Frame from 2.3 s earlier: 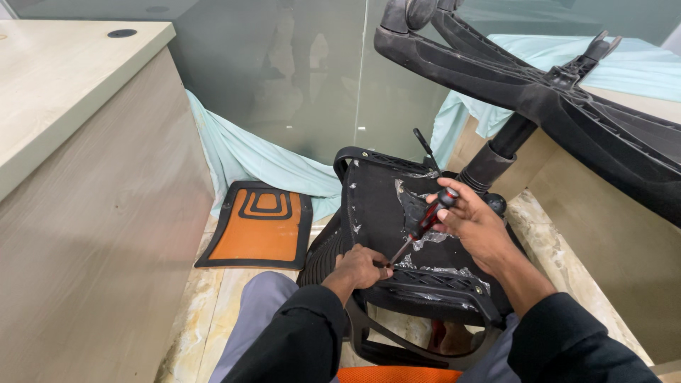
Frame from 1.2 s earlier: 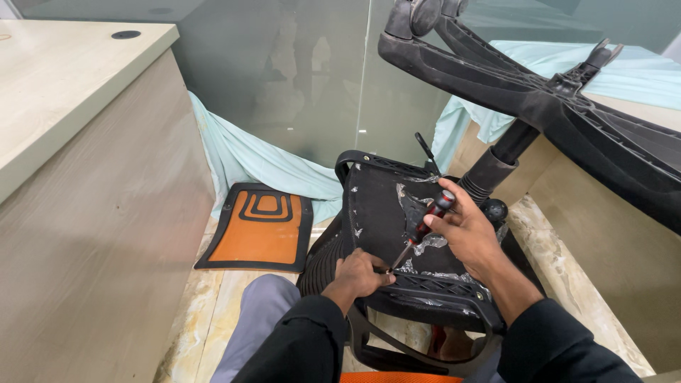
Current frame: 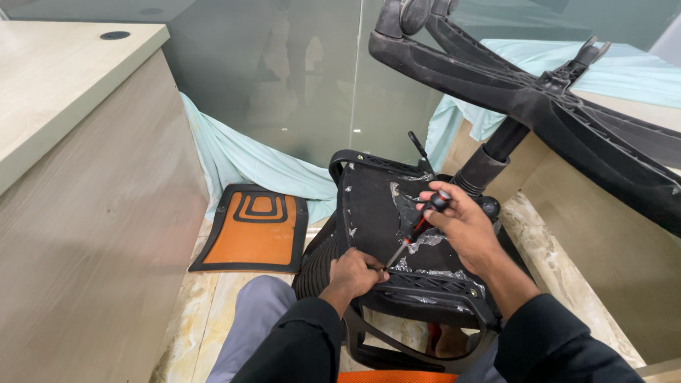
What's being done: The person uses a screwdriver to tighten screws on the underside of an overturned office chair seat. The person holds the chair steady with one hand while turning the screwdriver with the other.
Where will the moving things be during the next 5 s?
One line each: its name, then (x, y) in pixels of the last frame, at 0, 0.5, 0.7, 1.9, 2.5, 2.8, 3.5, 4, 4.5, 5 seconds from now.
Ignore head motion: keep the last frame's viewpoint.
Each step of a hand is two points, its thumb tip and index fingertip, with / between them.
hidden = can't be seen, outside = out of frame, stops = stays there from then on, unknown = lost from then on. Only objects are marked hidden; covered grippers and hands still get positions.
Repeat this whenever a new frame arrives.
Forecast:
right hand: (426, 211)/(429, 185) (423, 214)/(427, 185) (418, 212)/(423, 193) (418, 206)/(428, 192) (418, 207)/(424, 186) (414, 209)/(422, 185) (413, 213)/(420, 184) (415, 210)/(429, 193) (418, 211)/(426, 185) (434, 223)/(433, 185)

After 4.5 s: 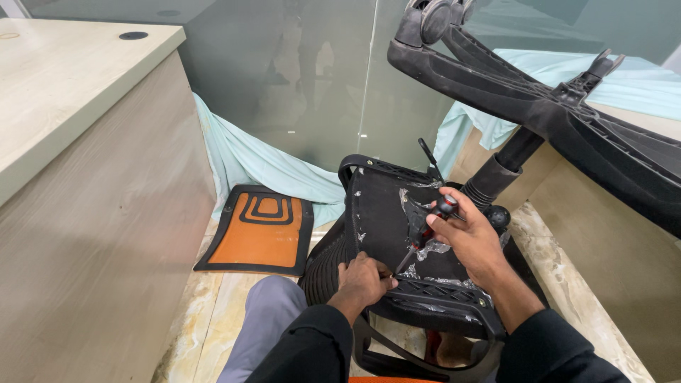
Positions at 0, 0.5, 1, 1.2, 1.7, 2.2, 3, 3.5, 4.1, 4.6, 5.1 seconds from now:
right hand: (431, 218)/(439, 192) (447, 230)/(447, 193) (426, 224)/(439, 214) (430, 220)/(440, 212) (434, 216)/(453, 221) (435, 226)/(442, 196) (428, 223)/(448, 201) (425, 220)/(443, 198) (430, 218)/(444, 196) (426, 218)/(436, 194) (435, 215)/(442, 185)

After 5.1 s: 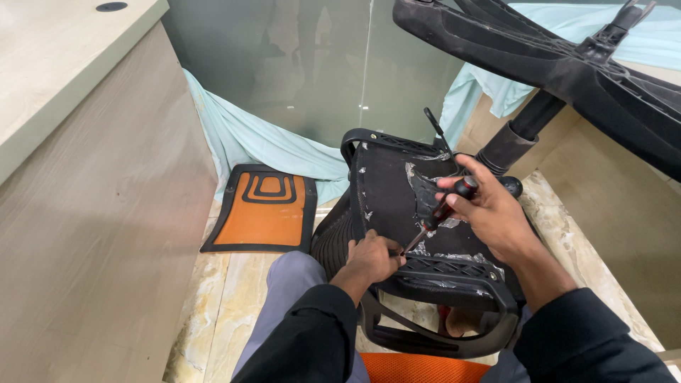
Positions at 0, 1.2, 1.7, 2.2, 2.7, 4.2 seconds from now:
right hand: (448, 194)/(454, 161) (444, 202)/(441, 169) (443, 202)/(446, 174) (442, 198)/(461, 191) (445, 195)/(470, 206) (456, 200)/(456, 177)

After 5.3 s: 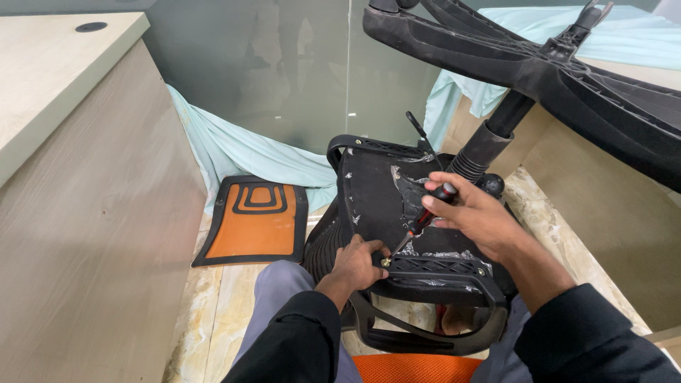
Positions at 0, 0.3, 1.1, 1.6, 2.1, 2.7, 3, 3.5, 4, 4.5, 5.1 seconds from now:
left hand: (386, 275)/(387, 254) (387, 276)/(386, 251) (395, 258)/(389, 252) (390, 262)/(389, 260) (390, 263)/(387, 256) (393, 263)/(388, 256) (394, 268)/(388, 258) (390, 265)/(388, 253) stops
right hand: (422, 201)/(426, 174) (424, 191)/(443, 194) (418, 193)/(443, 193) (416, 200)/(440, 193) (424, 205)/(432, 177) (422, 201)/(422, 172) (417, 198)/(445, 198) (420, 197)/(435, 186) (420, 204)/(423, 174) (423, 197)/(436, 180) (420, 195)/(422, 173)

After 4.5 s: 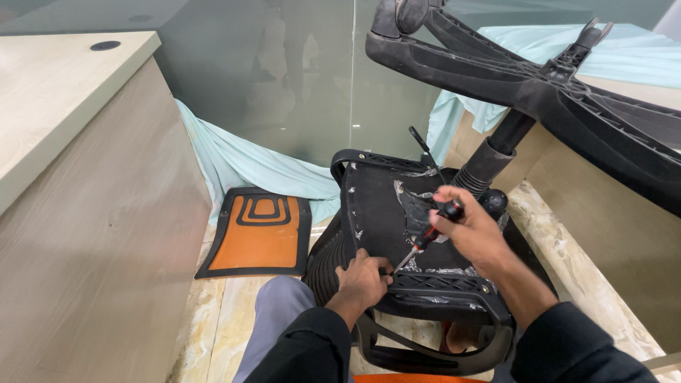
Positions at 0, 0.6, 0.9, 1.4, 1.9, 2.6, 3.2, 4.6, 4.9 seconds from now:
red and black screwdriver: (429, 234) (424, 230) (423, 236) (419, 232) (412, 231) (414, 231) (414, 234) (417, 236) (412, 230)
right hand: (425, 214)/(438, 197) (422, 212)/(424, 190) (418, 211)/(446, 212) (417, 215)/(435, 204) (431, 224)/(419, 201) (417, 238)/(420, 192) (414, 224)/(422, 200) (414, 211)/(439, 217) (416, 219)/(417, 192)

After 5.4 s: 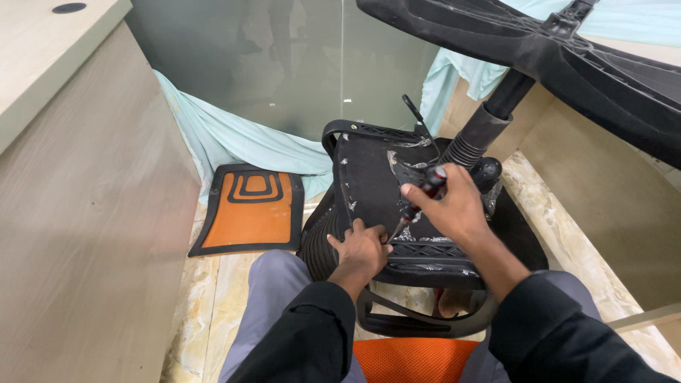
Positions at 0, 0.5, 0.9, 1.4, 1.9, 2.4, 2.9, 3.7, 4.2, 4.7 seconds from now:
red and black screwdriver: (417, 204) (418, 202) (404, 199) (406, 203) (413, 203) (414, 205) (417, 206) (420, 200) (421, 209) (422, 207)
left hand: (389, 248)/(385, 239) (392, 250)/(383, 241) (387, 249)/(383, 238) (388, 247)/(383, 239) (389, 249)/(385, 238) (390, 248)/(385, 242) (387, 250)/(382, 234) (404, 229)/(407, 225) (402, 235)/(403, 228) (400, 236)/(398, 232)
right hand: (406, 187)/(430, 175) (413, 182)/(442, 181) (403, 187)/(405, 163) (410, 190)/(404, 167) (404, 185)/(418, 172) (409, 185)/(438, 190) (409, 185)/(436, 182) (405, 194)/(415, 174) (420, 202)/(443, 178) (424, 190)/(442, 186)

